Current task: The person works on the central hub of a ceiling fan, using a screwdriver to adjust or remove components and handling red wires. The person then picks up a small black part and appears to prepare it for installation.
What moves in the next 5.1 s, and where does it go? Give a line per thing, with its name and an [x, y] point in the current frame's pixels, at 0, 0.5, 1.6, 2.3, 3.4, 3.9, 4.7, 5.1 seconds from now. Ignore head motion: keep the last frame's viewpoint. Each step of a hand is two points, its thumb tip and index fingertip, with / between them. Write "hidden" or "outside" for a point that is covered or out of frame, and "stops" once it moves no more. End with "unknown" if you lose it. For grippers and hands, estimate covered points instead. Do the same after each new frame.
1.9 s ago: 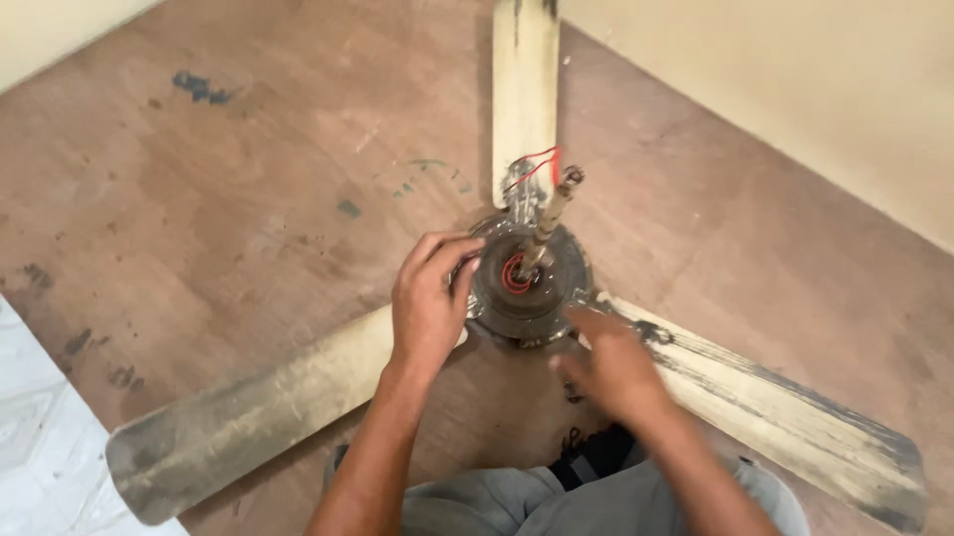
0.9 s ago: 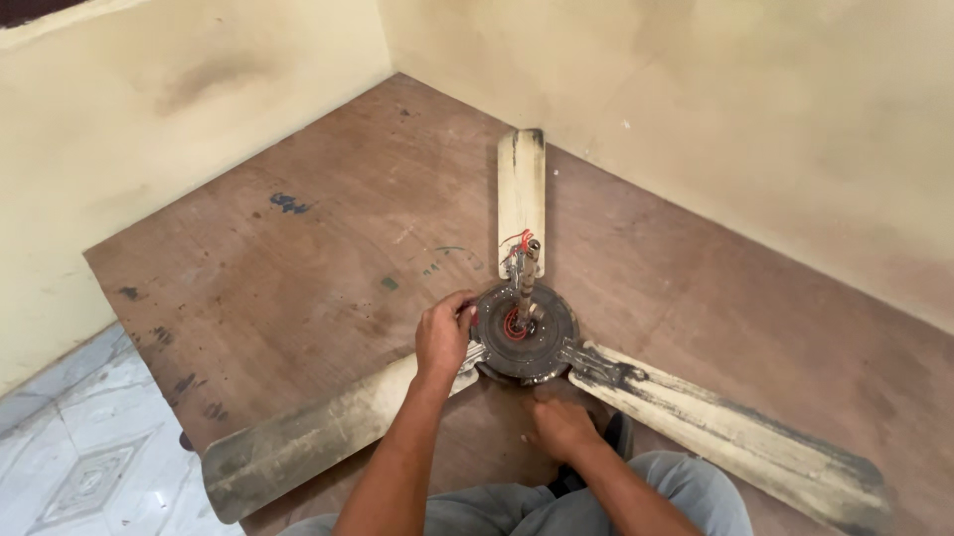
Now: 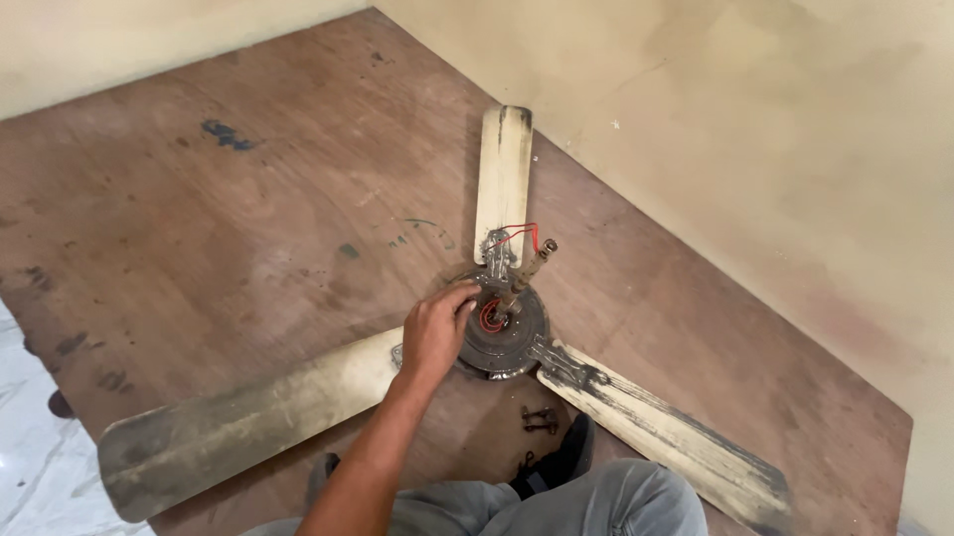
left hand: [472, 302]/[476, 286] [477, 296]/[480, 281] [477, 286]/[479, 271] [474, 280]/[474, 262] stops

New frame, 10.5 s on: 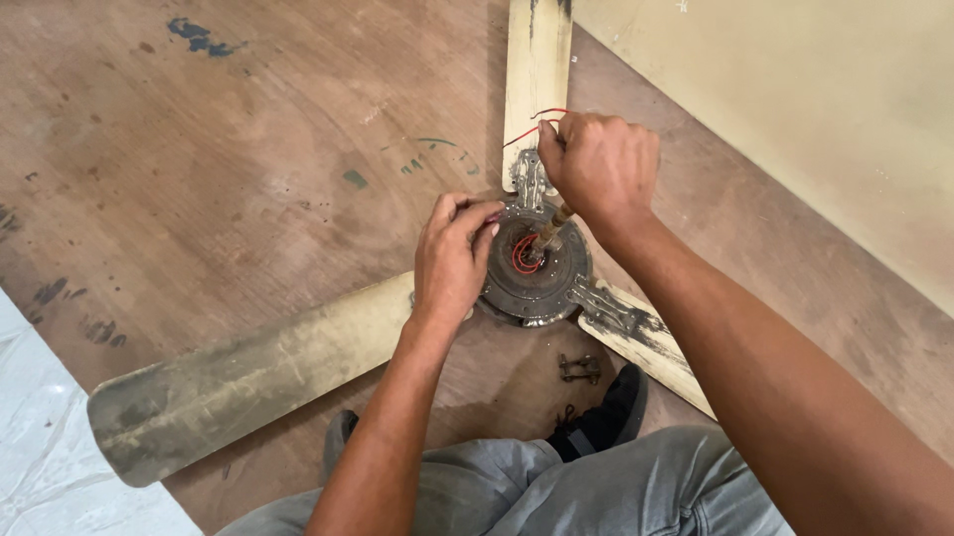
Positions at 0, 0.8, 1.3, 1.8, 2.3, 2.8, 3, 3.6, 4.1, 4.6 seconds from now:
fan downrod with red wires: [562, 214] [555, 232] [579, 201] stops
right hand: [545, 124]/[567, 154] [525, 159]/[553, 160] [580, 229]/[633, 165] [561, 230]/[579, 213] [566, 224]/[570, 203] [562, 230]/[575, 218] [562, 230]/[573, 217] [561, 228]/[571, 212] stops

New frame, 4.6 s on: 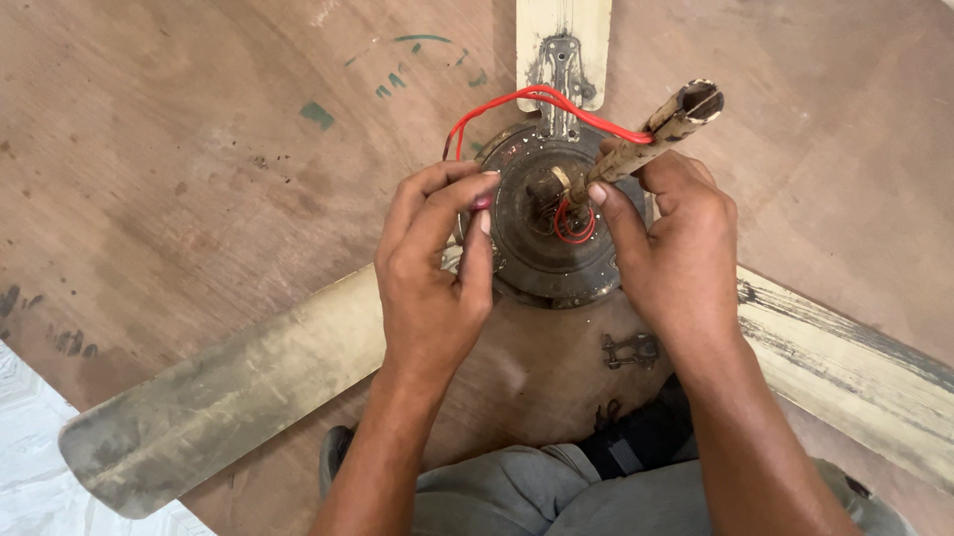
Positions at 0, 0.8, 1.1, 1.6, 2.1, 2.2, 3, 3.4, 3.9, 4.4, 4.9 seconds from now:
red-handled screwdriver: [480, 205] [479, 205] [477, 207] [474, 206] [473, 213] [476, 211] [505, 209] [579, 264] [502, 230] [491, 234] [498, 227]
fan downrod with red wires: [639, 147] [639, 147] [638, 145] [640, 144] [644, 148] [641, 148] [647, 145] [628, 145] [647, 132] [678, 139] [678, 139]
left hand: [484, 216]/[488, 175] [483, 214]/[484, 180] [490, 219]/[482, 178] [488, 218]/[481, 177] [486, 222]/[484, 180] [491, 218]/[485, 179] [483, 223]/[484, 177] [568, 278]/[583, 218] [517, 243]/[508, 201] [504, 253]/[493, 205] [471, 277]/[438, 239]
right hand: [598, 191]/[613, 157] [599, 191]/[620, 171] [599, 192]/[618, 173] [599, 192]/[616, 168] [601, 194]/[616, 167] [601, 194]/[614, 162] [604, 191]/[616, 161] [588, 190]/[605, 187] [588, 175]/[620, 147] [497, 256]/[492, 188] [513, 228]/[499, 193]

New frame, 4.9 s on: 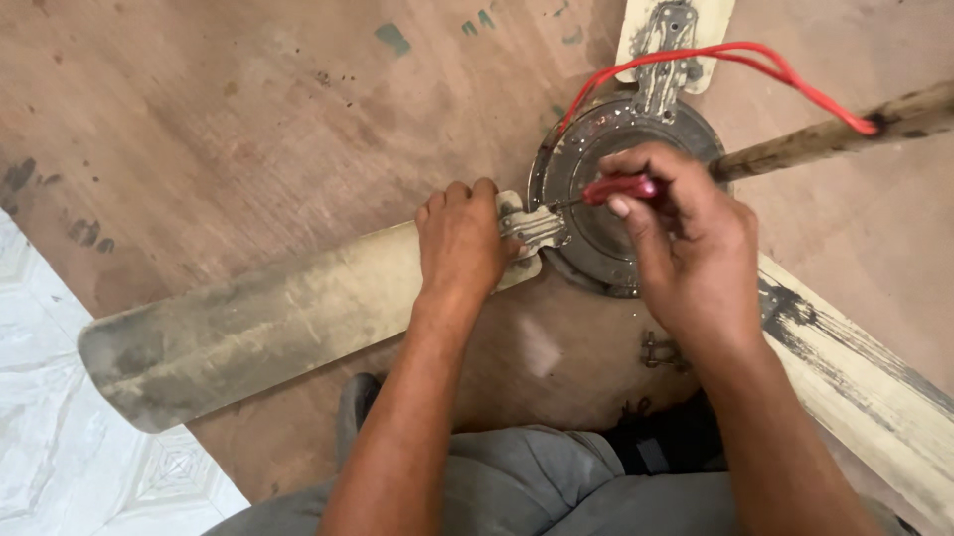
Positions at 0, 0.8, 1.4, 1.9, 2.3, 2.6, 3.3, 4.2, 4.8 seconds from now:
red-handled screwdriver: [604, 194] [574, 192] [586, 194] [575, 184] [588, 186] [689, 388] [618, 392] [585, 376] [585, 376]
small black shackle clamp with bolts: [662, 351] [662, 351] [662, 351] [662, 351] [662, 351] [662, 351] [662, 351] [617, 332] [579, 316]
left hand: [518, 247]/[493, 200] [516, 248]/[509, 191] [519, 245]/[514, 185] [518, 243]/[509, 185] [517, 240]/[511, 182] [520, 246]/[503, 175] [530, 375]/[511, 303] [544, 375]/[527, 313] [550, 296]/[578, 303]
right hand: [617, 199]/[618, 158] [606, 201]/[604, 142] [611, 201]/[616, 150] [602, 189]/[616, 139] [598, 192]/[614, 151] [613, 304]/[620, 277] [555, 348]/[544, 335] [643, 318]/[639, 301] [583, 340]/[589, 327]

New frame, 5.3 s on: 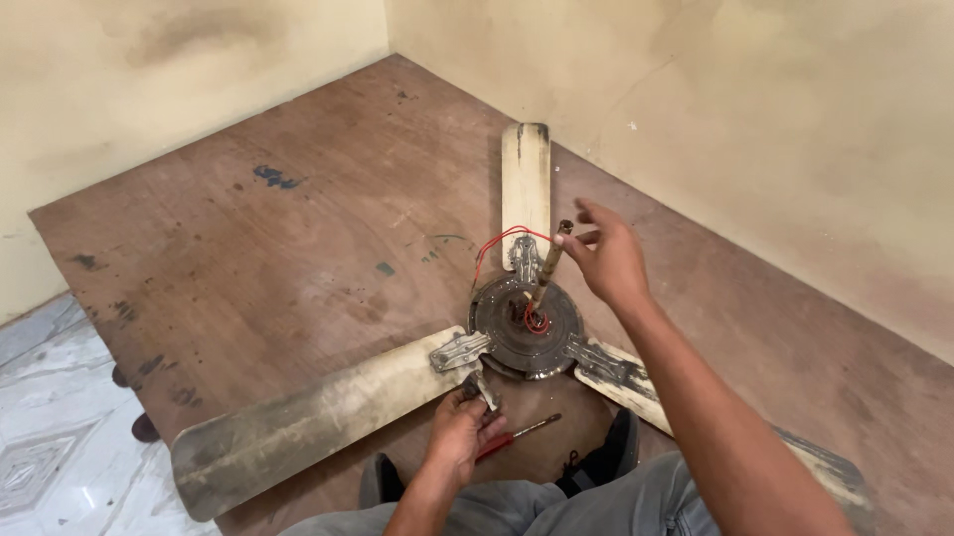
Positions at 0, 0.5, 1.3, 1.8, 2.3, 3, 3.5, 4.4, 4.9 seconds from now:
small black shackle clamp with bolts: [479, 390] [482, 388] [487, 393] [488, 393] [487, 385] [496, 376] [492, 369] [501, 375] [502, 380]
left hand: [483, 397]/[484, 390] [486, 391]/[485, 386] [489, 395]/[485, 390] [488, 396]/[484, 391] [489, 393]/[486, 380] [484, 383]/[487, 369] [483, 380]/[481, 366] [501, 379]/[499, 353] [501, 378]/[503, 357]
right hand: [562, 245]/[579, 208] [557, 239]/[566, 225] [552, 239]/[559, 229] [553, 237]/[563, 229] [535, 332]/[535, 317] [509, 398]/[507, 394] [510, 392]/[506, 384] [523, 368]/[516, 373] [518, 373]/[514, 370]

